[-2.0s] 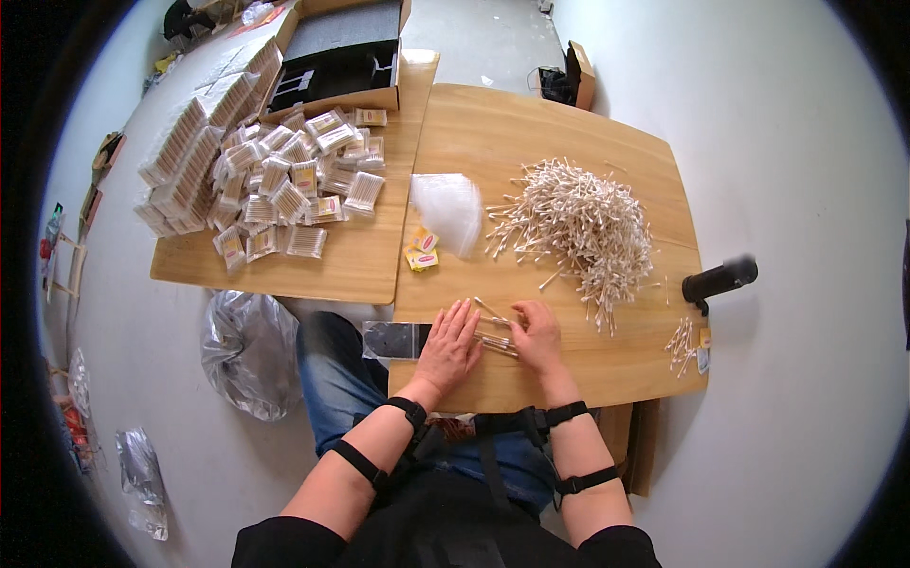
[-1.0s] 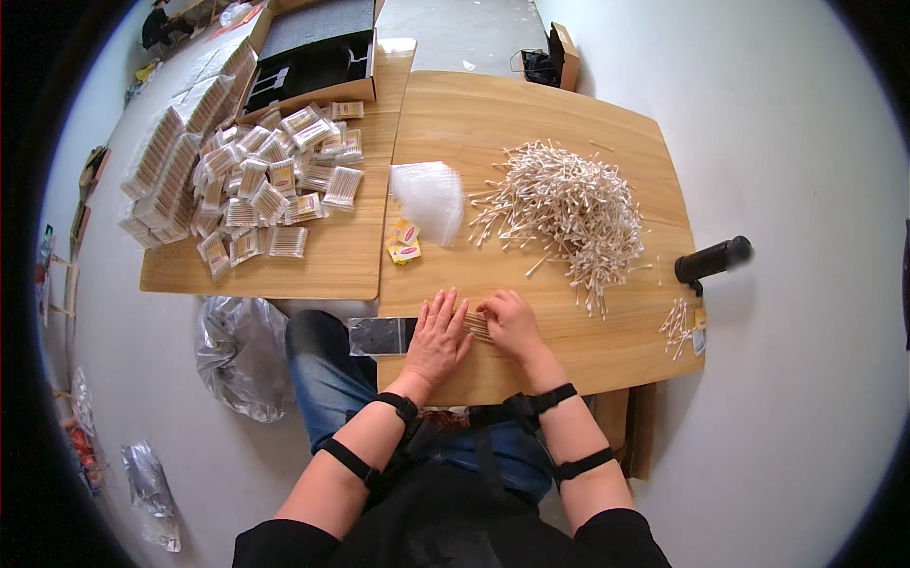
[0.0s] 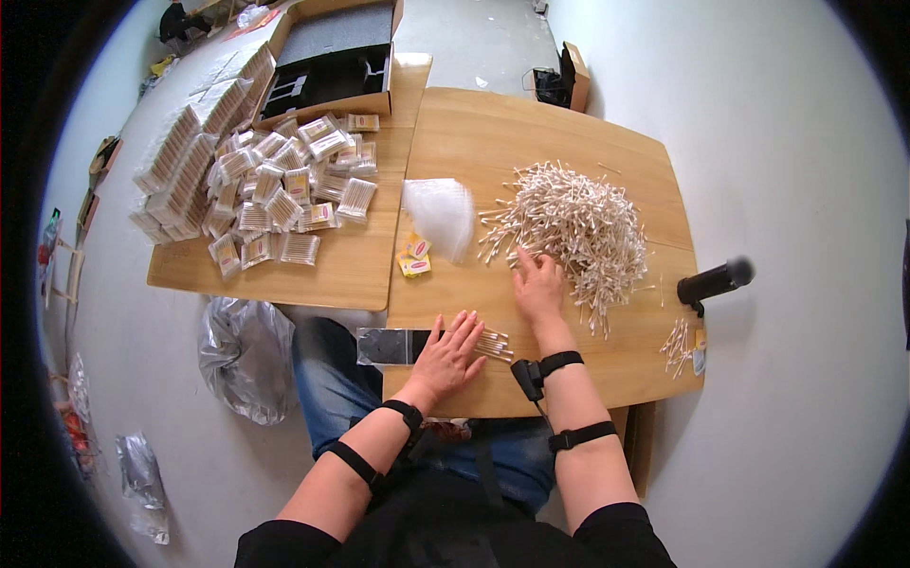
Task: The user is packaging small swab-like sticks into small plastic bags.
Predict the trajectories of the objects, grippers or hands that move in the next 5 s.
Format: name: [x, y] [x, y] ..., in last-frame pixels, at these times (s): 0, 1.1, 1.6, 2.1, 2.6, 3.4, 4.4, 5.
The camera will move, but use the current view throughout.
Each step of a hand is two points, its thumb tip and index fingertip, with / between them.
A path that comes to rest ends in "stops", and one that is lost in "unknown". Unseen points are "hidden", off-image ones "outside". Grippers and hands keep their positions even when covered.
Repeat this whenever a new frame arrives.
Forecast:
right hand: [517, 276]/[523, 253] [496, 307]/[500, 306] [491, 314]/[496, 311] [513, 308]/[520, 303] [499, 305]/[503, 302] [494, 316]/[495, 313] [485, 355]/[502, 318] [493, 357]/[521, 318]

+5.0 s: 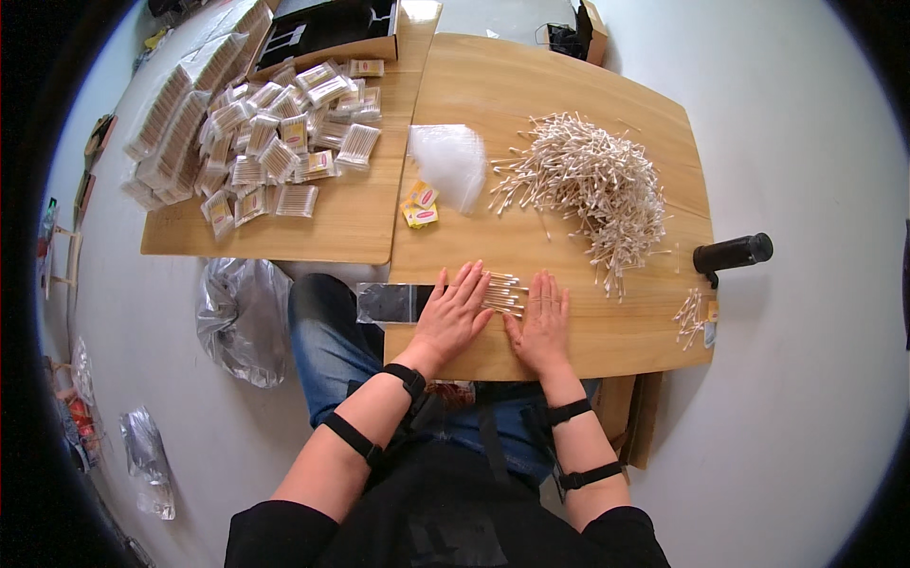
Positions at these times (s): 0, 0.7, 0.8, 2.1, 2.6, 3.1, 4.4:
right hand: [504, 315]/[535, 275] [494, 309]/[513, 269] [485, 307]/[501, 267] [489, 321]/[503, 282] stops

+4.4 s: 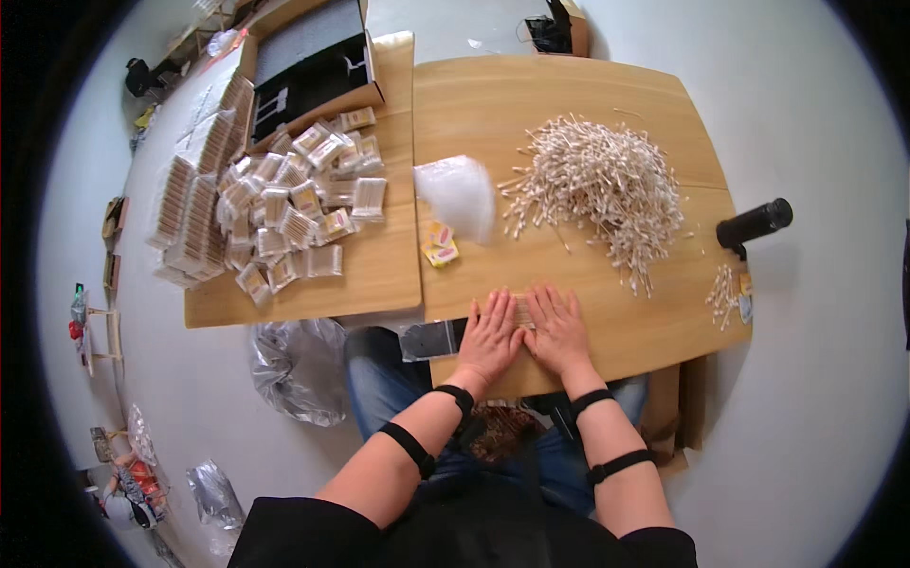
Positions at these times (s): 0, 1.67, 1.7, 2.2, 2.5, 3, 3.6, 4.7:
right hand: [526, 331]/[532, 293] [551, 328]/[544, 322] [552, 327]/[545, 320] [552, 326]/[545, 318] [551, 323]/[545, 313] [544, 321]/[540, 306] [542, 321]/[541, 302] [534, 320]/[544, 290]

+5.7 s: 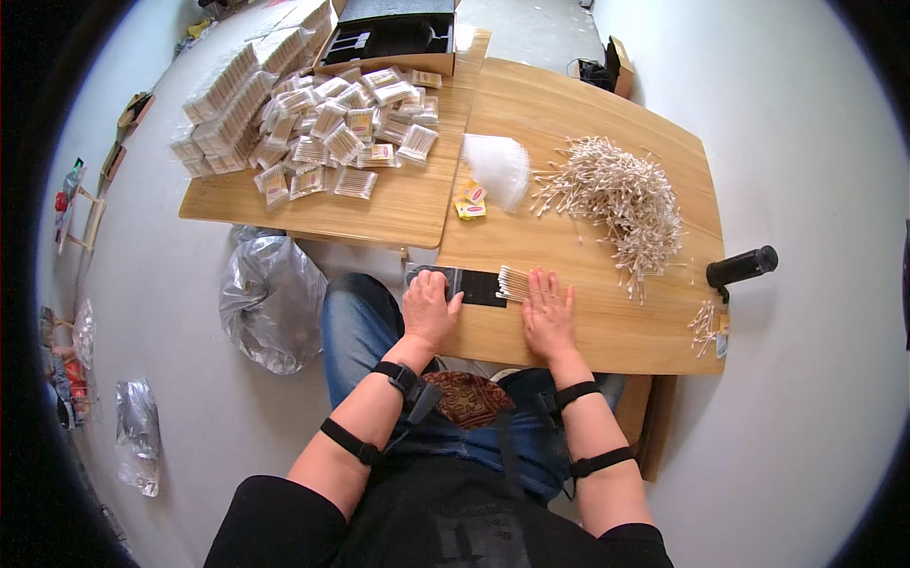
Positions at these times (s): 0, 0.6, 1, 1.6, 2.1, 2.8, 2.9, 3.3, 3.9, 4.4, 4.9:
row of cotton swabs: [518, 285] [473, 286] [464, 285] [455, 285] [452, 285] [448, 285] stops
left hand: [461, 293]/[448, 284] [448, 289]/[441, 291] [451, 291]/[444, 292] [421, 268]/[412, 264] [429, 269]/[420, 268] [438, 271]/[418, 264] [437, 273]/[417, 265] [425, 276]/[415, 267] [525, 312]/[532, 286] stops
right hand: [525, 303]/[533, 272] [489, 302]/[491, 270] [475, 301]/[480, 269] [472, 310]/[494, 273] unknown

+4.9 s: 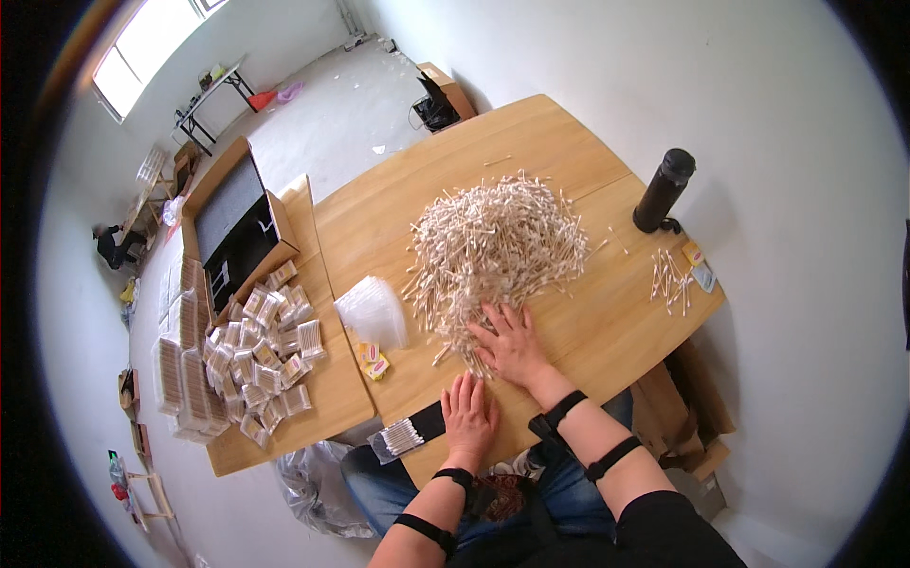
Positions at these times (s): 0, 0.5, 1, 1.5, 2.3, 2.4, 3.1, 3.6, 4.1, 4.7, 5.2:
small bunch of cotton swabs: hidden hidden hidden hidden [507, 331] [512, 354] [490, 366] [484, 396] [474, 397] [473, 396] [487, 411]
left hand: [493, 402]/[481, 381] [496, 402]/[484, 380] [501, 404]/[486, 381] [502, 402]/[486, 379] [503, 396]/[488, 375] [503, 396]/[490, 374] [478, 421]/[474, 401] [484, 428]/[470, 403] stops
right hand: [485, 339]/[481, 311] [468, 257]/[467, 229] [480, 296]/[472, 272] [484, 290]/[482, 266] [514, 332]/[504, 310] [520, 358]/[515, 340] [495, 378]/[501, 371] [506, 397]/[506, 394] [491, 401]/[495, 398] [488, 403]/[488, 392] [506, 405]/[506, 400]

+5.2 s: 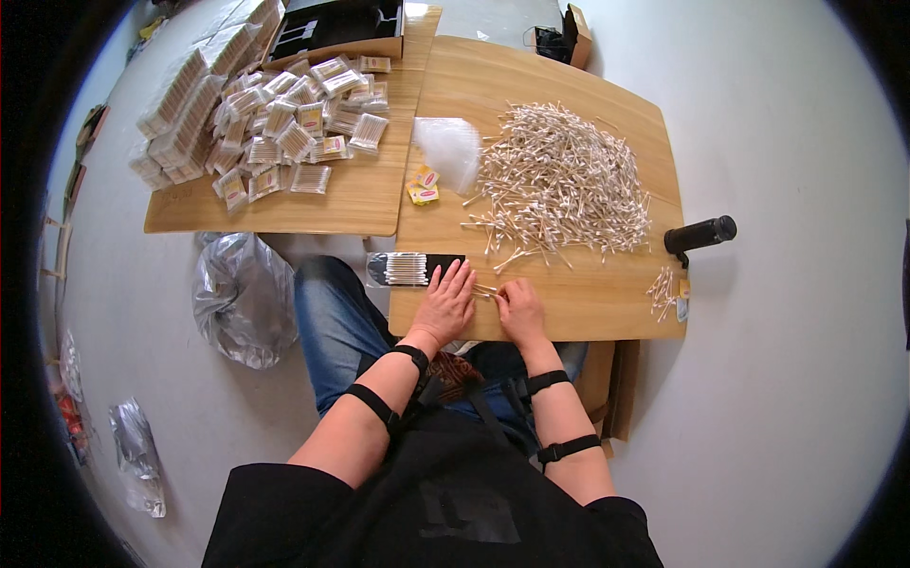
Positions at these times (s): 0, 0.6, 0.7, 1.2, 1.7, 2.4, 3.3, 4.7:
single cotton swab: [486, 288] [636, 288] [644, 289] stops
left hand: [472, 302]/[473, 272] [467, 300]/[467, 290] [467, 300]/[467, 290] [467, 301]/[468, 279] stops
right hand: [500, 298]/[505, 294] [610, 289]/[612, 290] [582, 280]/[587, 278] [499, 272]/[510, 269] [499, 284]/[500, 279] [488, 276]/[496, 275] [484, 259]/[488, 252] [495, 286]/[501, 283]

